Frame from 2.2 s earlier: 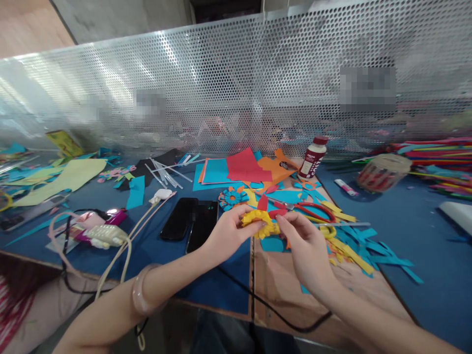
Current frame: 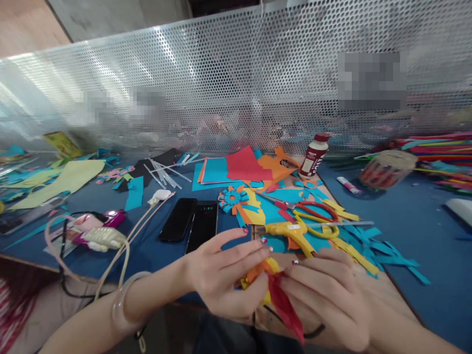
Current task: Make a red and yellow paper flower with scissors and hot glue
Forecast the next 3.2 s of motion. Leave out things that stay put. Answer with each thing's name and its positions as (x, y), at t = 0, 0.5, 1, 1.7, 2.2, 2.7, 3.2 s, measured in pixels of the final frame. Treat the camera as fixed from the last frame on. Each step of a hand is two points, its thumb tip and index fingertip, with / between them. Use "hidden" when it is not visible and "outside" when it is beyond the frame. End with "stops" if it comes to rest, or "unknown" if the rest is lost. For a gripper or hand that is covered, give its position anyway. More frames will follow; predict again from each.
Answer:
yellow paper flower with red tail: (262, 271) (262, 271) (263, 270) (256, 229) (255, 232) stops
left hand: (261, 269)/(279, 257) (257, 270)/(268, 265) (258, 276)/(257, 274) (266, 234)/(258, 231) (263, 239)/(260, 234) (256, 235)/(254, 240) (253, 230)/(248, 236)

